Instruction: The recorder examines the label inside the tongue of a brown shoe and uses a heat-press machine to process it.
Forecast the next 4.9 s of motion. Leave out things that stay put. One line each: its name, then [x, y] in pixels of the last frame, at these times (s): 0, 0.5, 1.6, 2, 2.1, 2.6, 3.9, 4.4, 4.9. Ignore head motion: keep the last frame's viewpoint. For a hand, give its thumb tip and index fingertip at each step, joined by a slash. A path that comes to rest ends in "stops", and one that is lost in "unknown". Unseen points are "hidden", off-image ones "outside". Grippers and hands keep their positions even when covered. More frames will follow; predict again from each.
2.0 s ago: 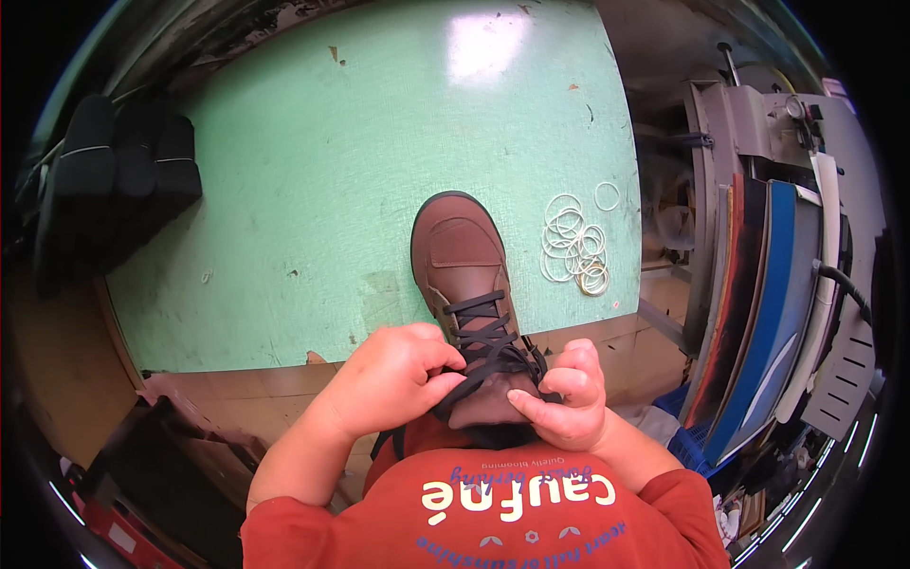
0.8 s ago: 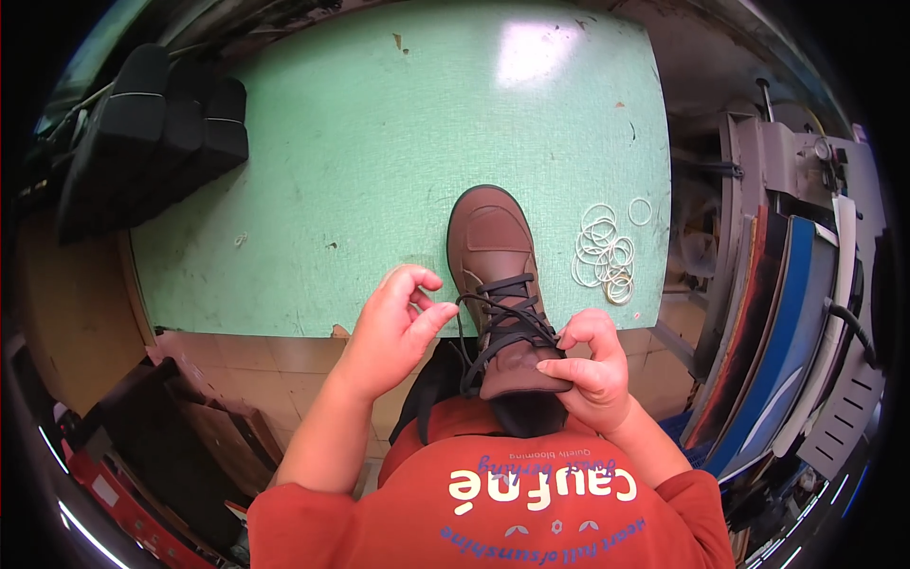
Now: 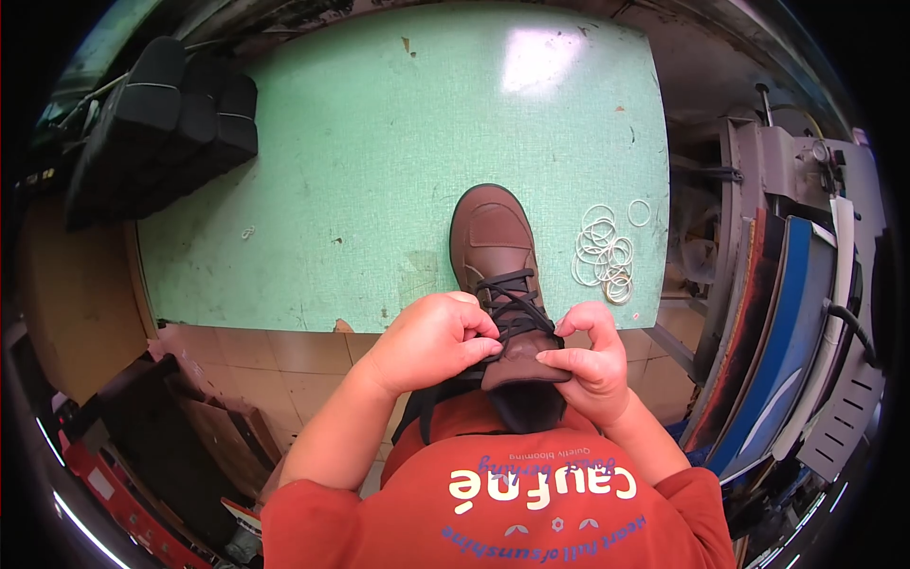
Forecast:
brown shoe with black laces: [506, 303] [511, 301] [504, 296] [507, 302] [507, 302] [504, 301] [508, 295] [498, 287] [497, 286]
left hand: [487, 344]/[489, 339] [481, 293]/[466, 269] [489, 295]/[491, 271] [479, 320]/[477, 309] [475, 344]/[478, 338] [486, 302]/[487, 302] [485, 309]/[467, 302] [468, 276]/[460, 258] [481, 268]/[473, 267]
right hand: [542, 372]/[545, 359] [541, 368]/[546, 356] [510, 265]/[510, 253] [521, 285]/[525, 274] [538, 327]/[541, 319] [541, 369]/[543, 361] [539, 346]/[544, 336] [530, 335]/[531, 322] [518, 251]/[517, 244]

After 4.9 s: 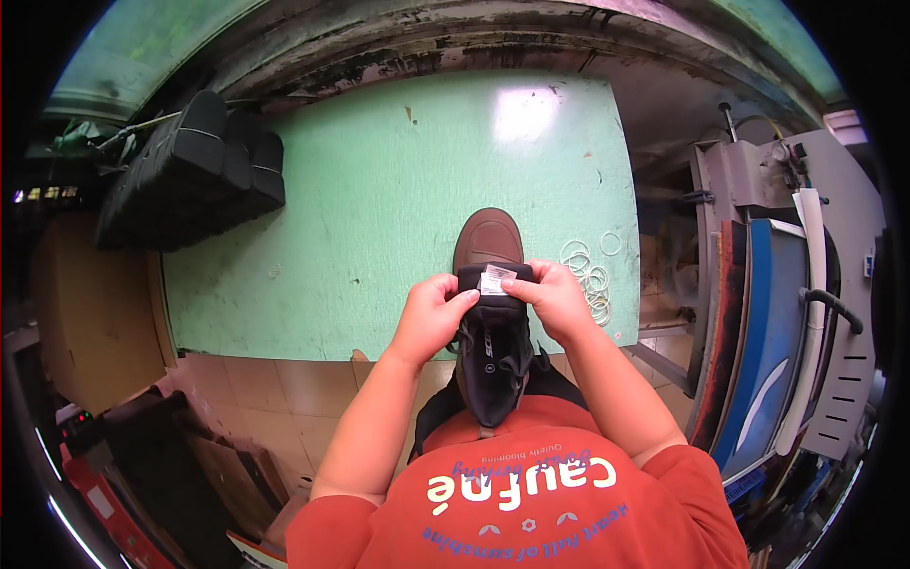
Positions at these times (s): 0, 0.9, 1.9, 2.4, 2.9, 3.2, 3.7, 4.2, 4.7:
left hand: [477, 301]/[470, 300] [477, 281]/[475, 284] [469, 284]/[470, 284] [476, 294]/[473, 296] [475, 293]/[474, 294] [476, 293]/[476, 296] [478, 302]/[469, 284] stops
right hand: [506, 284]/[505, 279] [516, 274]/[513, 286] [523, 266]/[512, 279] [523, 271]/[510, 284] [519, 279]/[511, 284] [506, 293]/[507, 288] [506, 294]/[512, 290] stops

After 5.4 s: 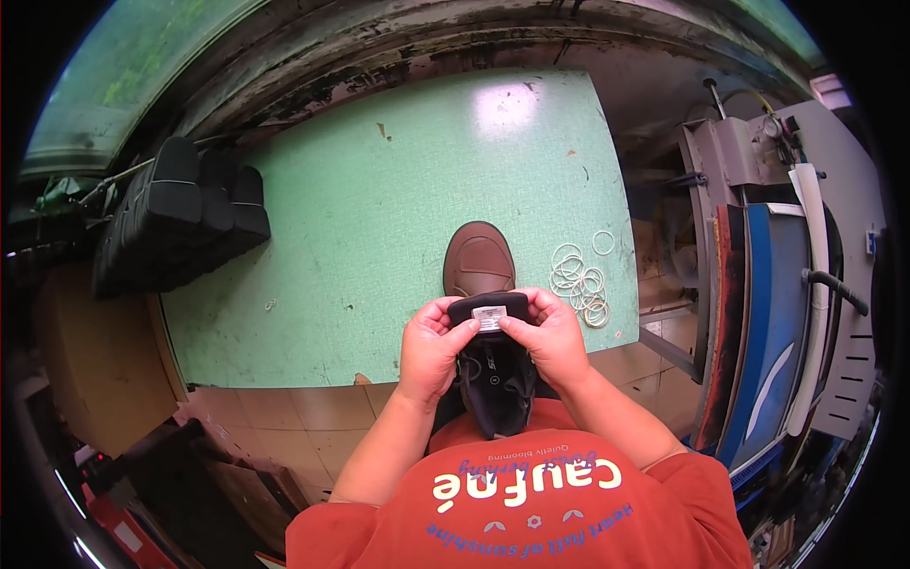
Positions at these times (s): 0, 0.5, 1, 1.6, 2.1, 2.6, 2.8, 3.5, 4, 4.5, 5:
brown shoe with black laces: [489, 330] [489, 330] [490, 330] [488, 331] [544, 367] [617, 451] [633, 469] [656, 485] [705, 469] [722, 440] [715, 465]
red padded heat-press tray: [728, 320] [728, 320] [728, 320] [728, 320] [728, 320] [728, 320] [728, 320] [728, 320] [728, 320] [752, 383] [765, 417]
left hand: [474, 324]/[466, 304] [474, 324]/[470, 306] [477, 325]/[480, 314] [475, 321]/[478, 312] [541, 319]/[543, 310] [647, 416]/[642, 415] [662, 439]/[656, 439] [682, 460]/[677, 461] [727, 445]/[727, 434] [739, 414]/[732, 402] [733, 441]/[729, 433]
right hand: [502, 320]/[506, 304] [503, 317]/[507, 303] [504, 317]/[507, 301] [503, 327]/[501, 318] [569, 328]/[560, 312] [652, 430]/[647, 420] [665, 452]/[660, 447] [682, 476]/[679, 470] [728, 457]/[725, 452] [745, 428]/[740, 422] [736, 451]/[732, 445]

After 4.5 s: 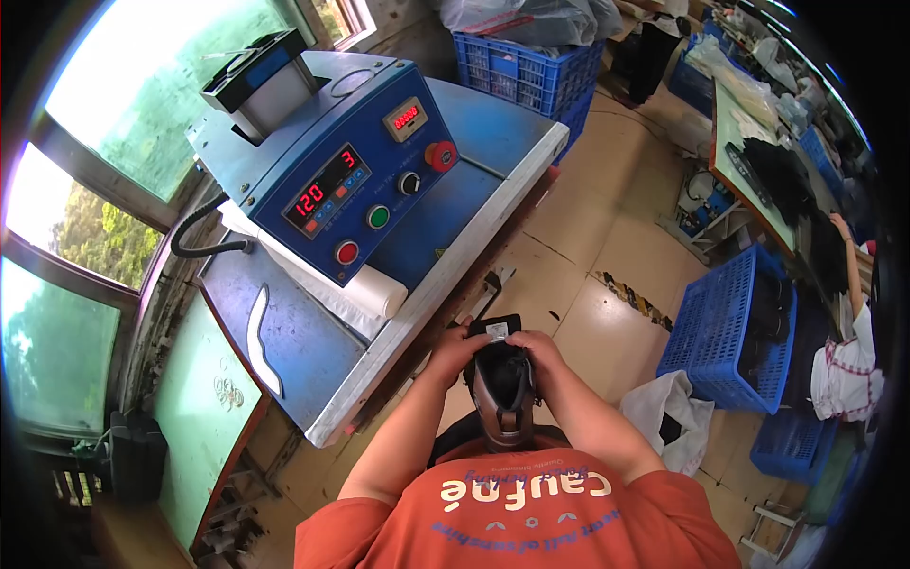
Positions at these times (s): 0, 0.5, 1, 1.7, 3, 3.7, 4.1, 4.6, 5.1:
brown shoe with black laces: [502, 381] [530, 411] [522, 482] [420, 539] [351, 480] [340, 487] [332, 493] [339, 486] [343, 479]
red padded heat-press tray: [449, 303] [465, 315] [453, 396] stops
left hand: [483, 339]/[482, 335] [513, 368]/[512, 363] [511, 445]/[517, 441] [406, 508]/[413, 502] [343, 438]/[349, 436] [338, 455]/[344, 450] [330, 465]/[337, 456] [338, 453]/[343, 448] [344, 436]/[344, 436]
right hand: [509, 342]/[502, 342] [538, 370]/[533, 369] [536, 451]/[528, 444] [427, 511]/[425, 505] [367, 441]/[371, 442] [355, 460]/[360, 455] [349, 470]/[354, 463] [354, 462]/[357, 456] [362, 445]/[370, 446]

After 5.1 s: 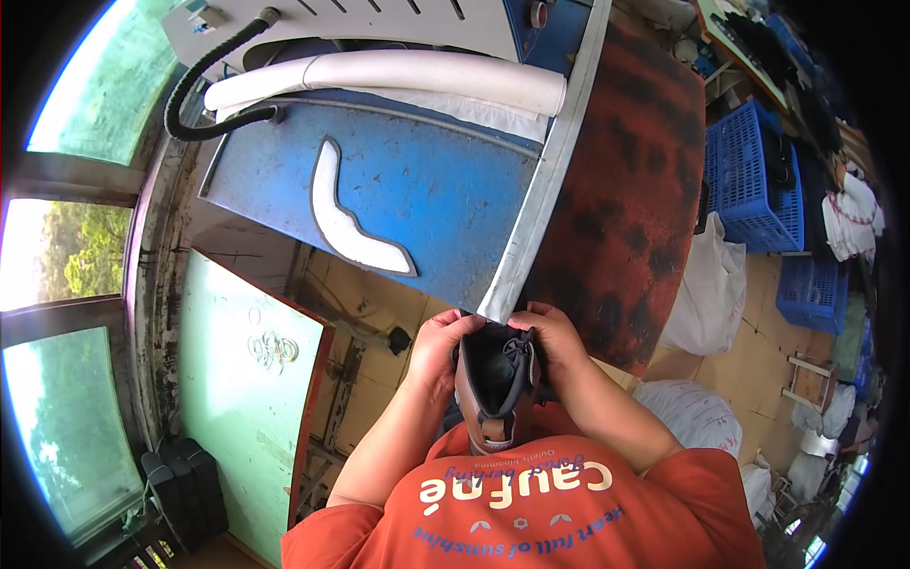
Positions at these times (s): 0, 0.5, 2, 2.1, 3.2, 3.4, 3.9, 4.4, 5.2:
brown shoe with black laces: [495, 378] [497, 399] [494, 405] [494, 405] [494, 406] [493, 406] [493, 406] [494, 391] [499, 380]
left hand: [477, 321]/[475, 322] [480, 359]/[480, 351] [479, 365]/[478, 354] [479, 365]/[479, 354] [478, 361]/[481, 353] [478, 360]/[482, 353] [475, 358]/[480, 349] [477, 341]/[482, 337] [474, 316]/[472, 319]
right hand: [509, 320]/[517, 319] [511, 356]/[505, 344] [504, 365]/[498, 348] [505, 365]/[497, 348] unknown

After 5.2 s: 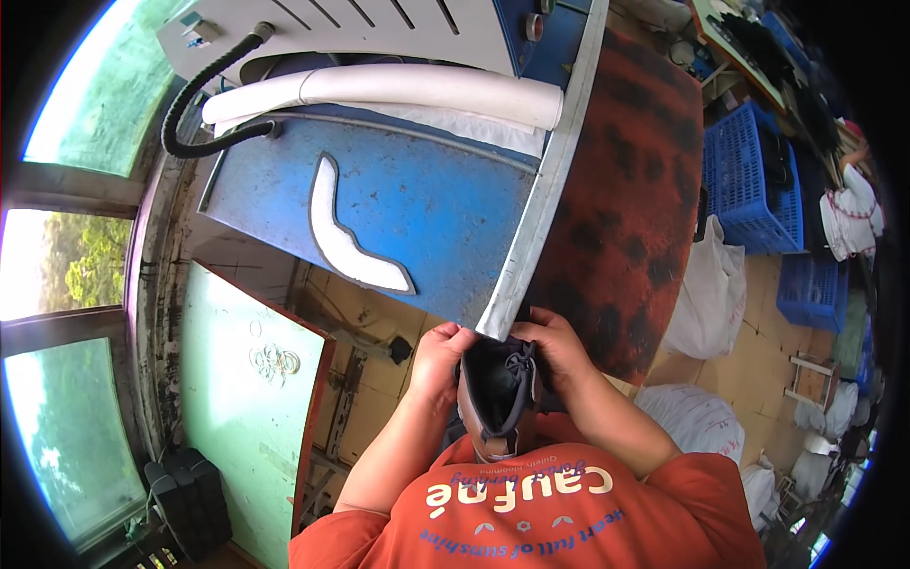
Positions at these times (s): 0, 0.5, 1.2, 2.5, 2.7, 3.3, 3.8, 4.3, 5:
brown shoe with black laces: [499, 393] [500, 393] [496, 390] [500, 390] [499, 391] [499, 398] [494, 414] [488, 422] [490, 425]
left hand: [474, 329]/[472, 332] [476, 336]/[476, 339] [469, 330]/[468, 333] [472, 331]/[474, 332] [473, 330]/[479, 331] [477, 352]/[484, 346] [479, 367]/[486, 360] [479, 377]/[485, 368] [479, 377]/[486, 365]
right hand: [512, 329]/[505, 321] [512, 328]/[505, 321] [521, 310]/[503, 312] [522, 307]/[501, 307] [520, 309]/[500, 311] [516, 343]/[504, 337] [513, 363]/[507, 353] [511, 376]/[507, 361] [526, 370]/[511, 363]

